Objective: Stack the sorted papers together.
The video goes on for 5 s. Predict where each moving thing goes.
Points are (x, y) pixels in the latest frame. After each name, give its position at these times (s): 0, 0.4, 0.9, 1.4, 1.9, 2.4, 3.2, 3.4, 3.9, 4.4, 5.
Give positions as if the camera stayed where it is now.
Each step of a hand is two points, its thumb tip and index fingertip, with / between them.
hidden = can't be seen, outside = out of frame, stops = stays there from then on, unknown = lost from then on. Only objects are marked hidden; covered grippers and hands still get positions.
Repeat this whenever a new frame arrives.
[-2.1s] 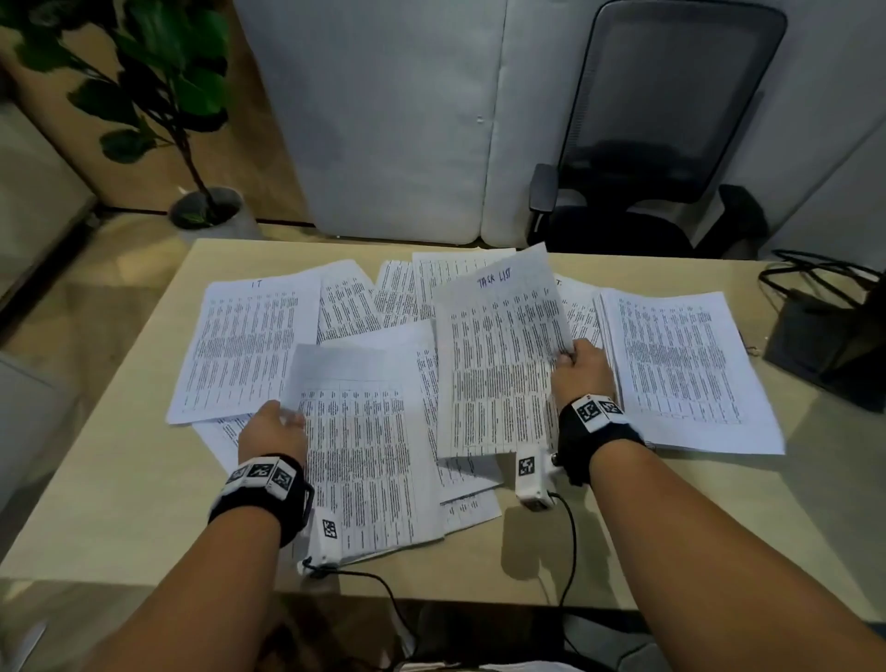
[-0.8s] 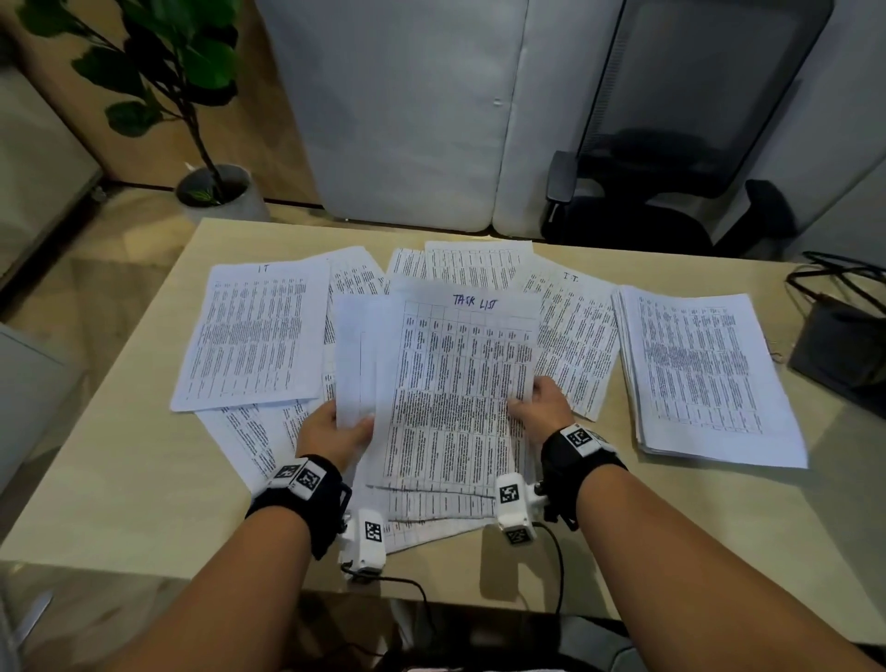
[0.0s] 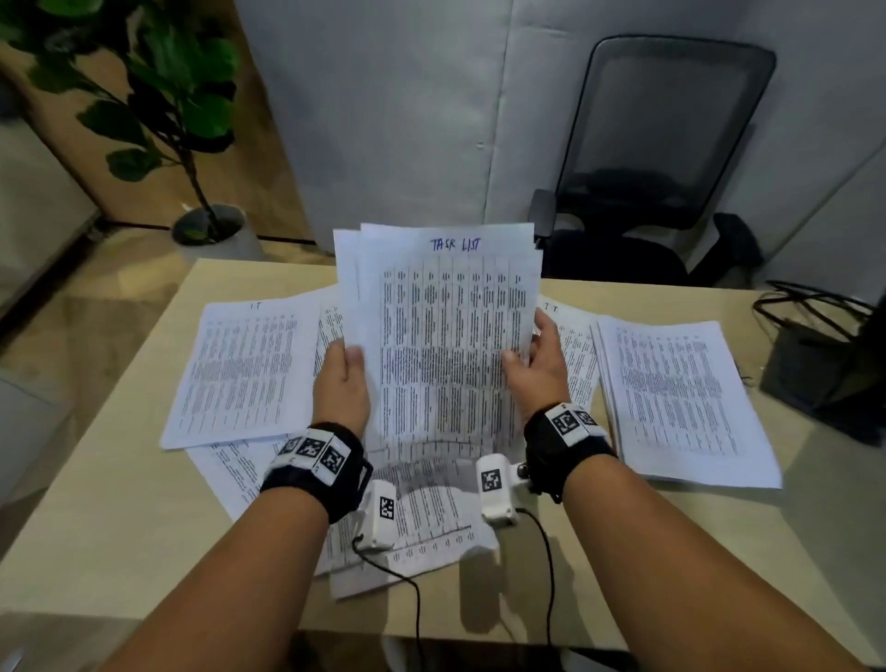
sheaf of papers headed TASK LIST: (443, 344) (456, 360) (464, 363) (482, 355) (688, 386) (684, 399) stops
printed papers headed I.T.: (570, 346) (570, 346) (570, 346) (570, 346) (570, 346) (570, 346) (540, 350) (533, 351) (482, 382) (512, 405) (510, 410)
white sheet headed IT: (242, 371) (242, 371) (242, 371) (242, 371) (242, 371) (242, 371) (242, 371) (249, 366) (321, 362) (341, 377) (353, 384)
loose printed task list sheets: (415, 527) (415, 527) (415, 527) (415, 527) (415, 527) (415, 527) (415, 527) (405, 442) (433, 490) (456, 523) (453, 530)
left hand: (352, 344)/(355, 345) (391, 340)/(375, 319) (412, 384)/(406, 359) (449, 372)/(411, 380) (467, 463)/(439, 412) (471, 465)/(439, 415) (333, 453)/(290, 408) (333, 456)/(287, 418) (386, 469)/(349, 420) (384, 493)/(371, 424) (383, 424)/(380, 403)
right hand: (508, 354)/(526, 308) (516, 360)/(540, 318) (516, 414)/(523, 382) (559, 400)/(564, 396) (707, 447)/(712, 450) (683, 466)/(679, 474) (511, 400)/(516, 369) (499, 403)/(511, 371) (482, 433)/(474, 427) (479, 489)/(479, 421) (513, 449)/(516, 408)

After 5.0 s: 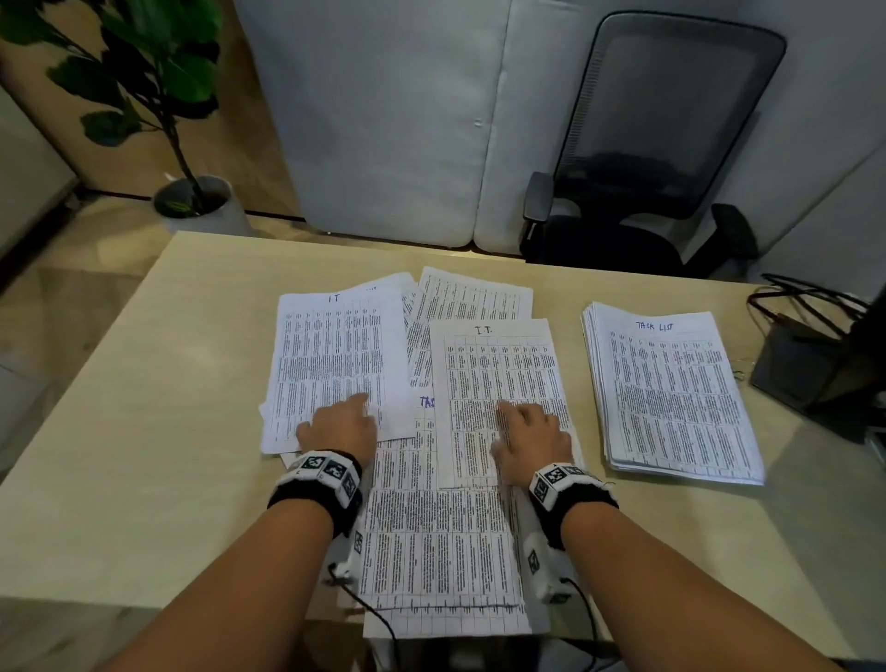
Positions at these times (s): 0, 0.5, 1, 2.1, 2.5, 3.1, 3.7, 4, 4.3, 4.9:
printed papers headed I.T.: (498, 399) (490, 391) (476, 326) (491, 425) (517, 442) (501, 421) (519, 342) (497, 341) (468, 370) (508, 372)
white sheet headed IT: (338, 367) (344, 369) (349, 331) (382, 374) hidden hidden hidden hidden hidden hidden
printed sheet headed Task List: hidden hidden hidden (356, 332) (356, 332) (356, 332) (356, 332) (367, 334) (367, 343) (374, 332)
left hand: (367, 410)/(364, 388) (308, 421)/(285, 373) (295, 381)/(309, 340) (377, 415)/(382, 416) (389, 428)/(374, 392) (395, 368)/(400, 357) (424, 388)/(410, 359) (400, 416)/(408, 416) (364, 411)/(324, 387) (340, 399)/(341, 402)
right hand: (500, 439)/(504, 397) (537, 427)/(561, 378) (534, 350)/(538, 362) (520, 438)/(525, 423) (568, 462)/(559, 447) (528, 437)/(531, 418) (543, 377)/(547, 374) (521, 376)/(525, 367) (523, 398)/(525, 374) (573, 392)/(563, 381)

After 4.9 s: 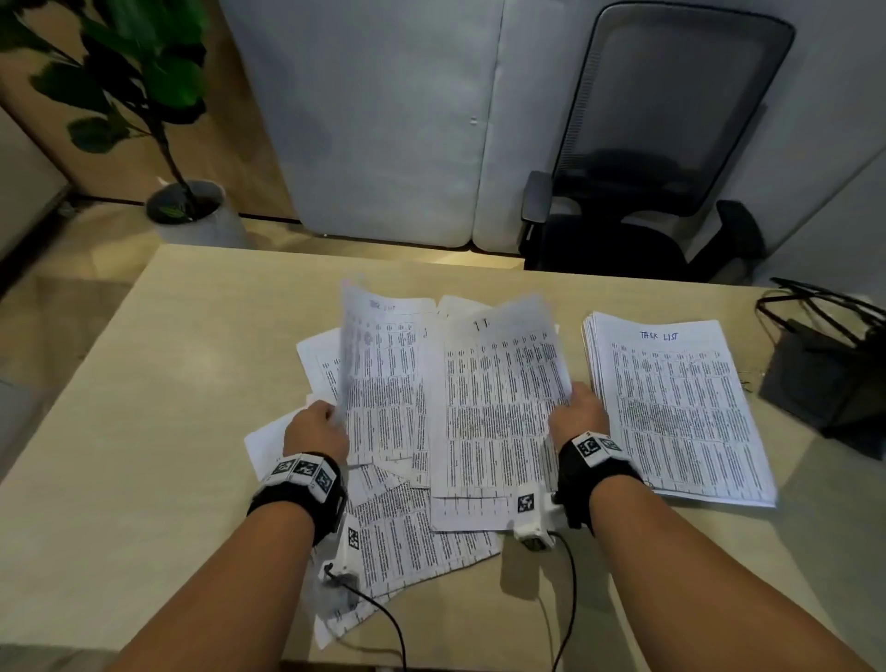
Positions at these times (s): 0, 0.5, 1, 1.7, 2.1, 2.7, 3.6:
printed papers headed I.T.: (498, 406) (495, 384) (484, 440) (490, 415) (465, 440) (467, 349) (435, 379)
left hand: (328, 422)/(330, 425) (323, 428)/(327, 433) (366, 438)/(359, 413) (354, 473)/(346, 475) (393, 455)/(370, 419) (371, 362)/(374, 353) (377, 411)/(366, 380)
right hand: (573, 411)/(562, 398) (564, 409)/(554, 398) (558, 448)/(554, 420) (554, 438)/(560, 433) (527, 454)/(525, 452) (525, 360)/(528, 334) (493, 440)/(489, 408)

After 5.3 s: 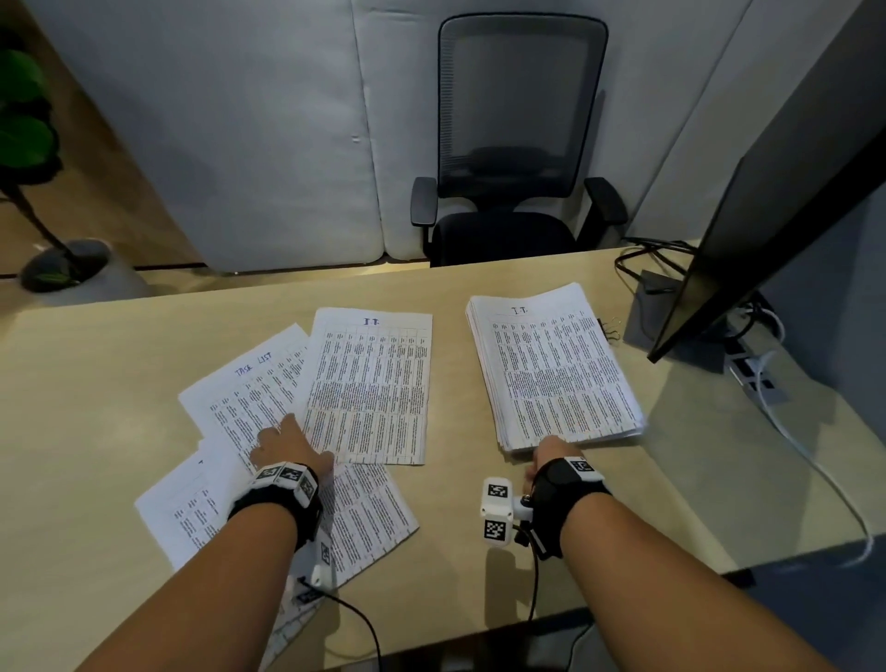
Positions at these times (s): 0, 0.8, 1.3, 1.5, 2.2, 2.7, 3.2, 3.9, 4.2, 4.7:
printed papers with blue I.T. heading: (367, 385) (286, 471) (330, 427) (332, 421) (324, 444) (294, 469) (276, 513) (340, 388) (386, 365) (567, 341)
printed sheet headed Task List: (252, 395) (252, 395) (244, 423) (261, 423) hidden hidden hidden hidden hidden hidden
loose printed task list sheets: (339, 520) (339, 520) (339, 520) (339, 520) (265, 511) (214, 493) hidden hidden hidden hidden
left hand: (330, 454)/(288, 422) (278, 556)/(264, 550) (254, 480)/(222, 466) (251, 462)/(237, 441) (260, 526)/(216, 485) (263, 484)/(273, 465) (265, 508)/(252, 476) (311, 405)/(298, 378) (344, 421)/(342, 409) (495, 396)/(491, 382)
right hand: (539, 441)/(537, 444) (413, 446)/(416, 448) (440, 428)/(429, 423) (441, 414)/(432, 413) (435, 436)/(427, 436) (407, 452)/(411, 423) (392, 466)/(381, 440) (429, 395)/(434, 360) (468, 402)/(465, 388) (617, 383)/(612, 357)

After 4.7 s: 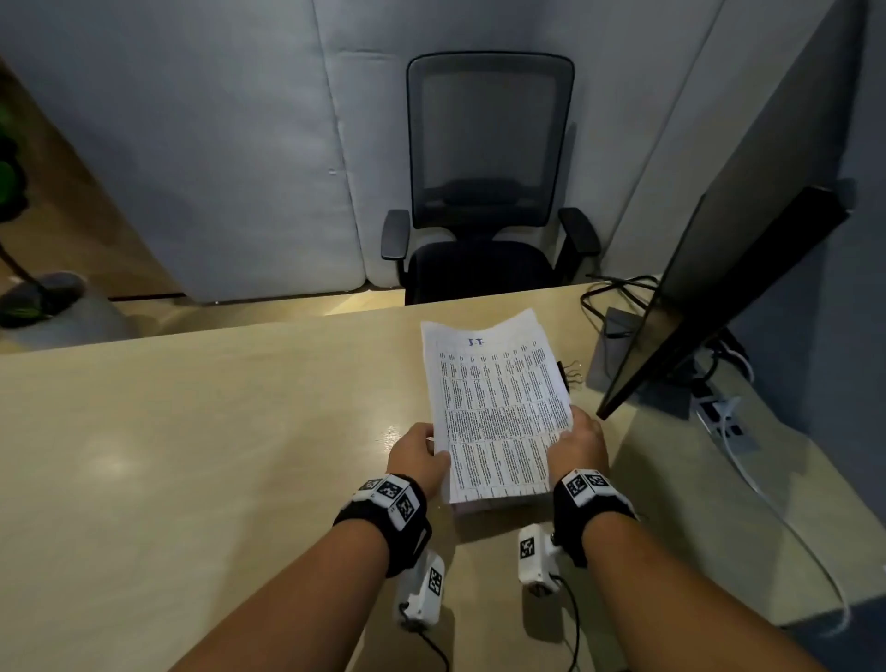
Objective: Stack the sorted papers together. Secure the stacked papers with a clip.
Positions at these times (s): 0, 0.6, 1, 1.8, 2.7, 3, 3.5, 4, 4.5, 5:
black binder clip: (563, 374) (563, 374) (563, 374) (563, 374) (563, 374) (563, 374) (563, 374) (563, 374) (555, 373) (457, 378)
thick stack of printed papers: (501, 430) (483, 425) (405, 464) (319, 415) (357, 438) (385, 511) (385, 473) (388, 481) stops
printed papers with blue I.T. heading: (496, 407) (484, 425) hidden hidden hidden hidden hidden hidden hidden hidden
left hand: (441, 452)/(440, 435) (443, 459)/(428, 436) (346, 502)/(340, 495) (241, 412)/(212, 375) (279, 406)/(268, 394) (323, 479)/(304, 465) (359, 475)/(383, 423) (365, 469)/(415, 418) (360, 470)/(414, 416) (361, 474)/(386, 420)
right hand: (572, 436)/(568, 406) (545, 449)/(556, 436) (465, 474)/(461, 452) (381, 406)/(394, 361) (415, 398)/(420, 386) (436, 466)/(442, 457) (434, 437)/(438, 428) (526, 402)/(527, 390) (551, 389)/(559, 371) (466, 386)/(458, 370)

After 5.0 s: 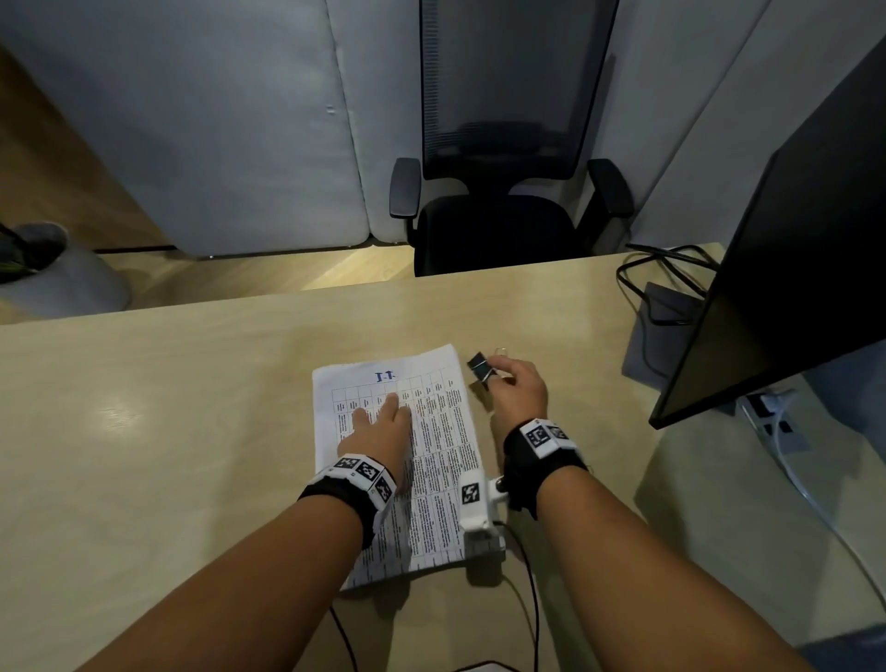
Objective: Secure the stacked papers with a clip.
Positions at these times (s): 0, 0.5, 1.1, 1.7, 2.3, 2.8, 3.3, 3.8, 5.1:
black binder clip: (482, 367) (412, 417) (410, 424) (402, 393) (377, 346) (383, 367) (378, 365) (386, 367) (386, 338)
thick stack of printed papers: (406, 464) (406, 464) (406, 464) (404, 474) (411, 477) (412, 479) (408, 477) (408, 472) (399, 421)
left hand: (377, 470)/(402, 410) (350, 417)/(370, 386) (353, 424)/(349, 371) (360, 387)/(360, 366) (359, 385)/(360, 371) (358, 385)/(359, 370) (360, 385)/(359, 371) (359, 379)/(367, 364) (334, 441)/(313, 414)
right hand: (493, 377)/(484, 359) (423, 394)/(430, 379) (421, 406)/(423, 407) (412, 364)/(417, 382) (380, 322)/(363, 313) (382, 337)/(366, 339) (384, 373)/(389, 381) (395, 384)/(379, 340) (446, 411)/(470, 376)

